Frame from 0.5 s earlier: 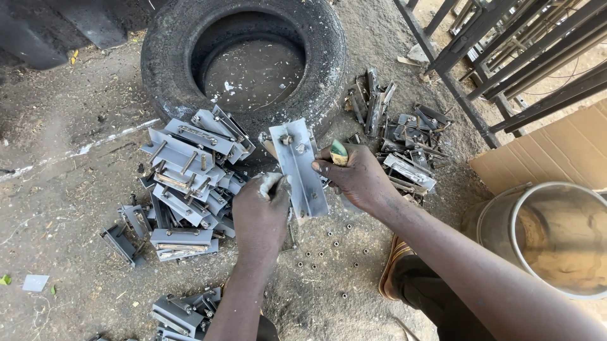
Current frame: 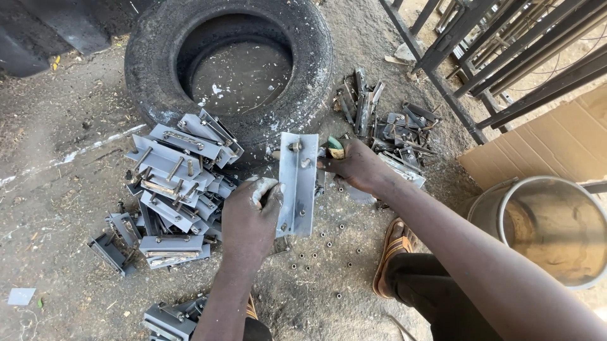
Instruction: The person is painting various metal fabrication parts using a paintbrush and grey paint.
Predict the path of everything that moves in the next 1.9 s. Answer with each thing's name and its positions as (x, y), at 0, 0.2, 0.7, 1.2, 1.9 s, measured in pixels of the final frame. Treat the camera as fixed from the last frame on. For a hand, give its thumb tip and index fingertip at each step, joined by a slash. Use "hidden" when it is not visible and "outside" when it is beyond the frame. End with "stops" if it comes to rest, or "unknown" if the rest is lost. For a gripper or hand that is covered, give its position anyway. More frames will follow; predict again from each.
grey metal angle bracket: (297, 184) (298, 181) (265, 169) (250, 172) (268, 176)
paintbrush with green and yellow handle: (340, 156) (337, 150) (349, 157) (345, 181) (325, 125)
metal clamp plate with two long bolts: hidden hidden (320, 168) (347, 202) (328, 210)
left hand: (276, 194)/(277, 184) (273, 199)/(274, 188) (252, 176)/(259, 171) (238, 185)/(240, 181) (256, 185)/(260, 194)
right hand: (323, 166)/(322, 161) (324, 160)/(321, 148) (323, 152)/(324, 152) (334, 195)/(340, 185) (335, 120)/(335, 116)

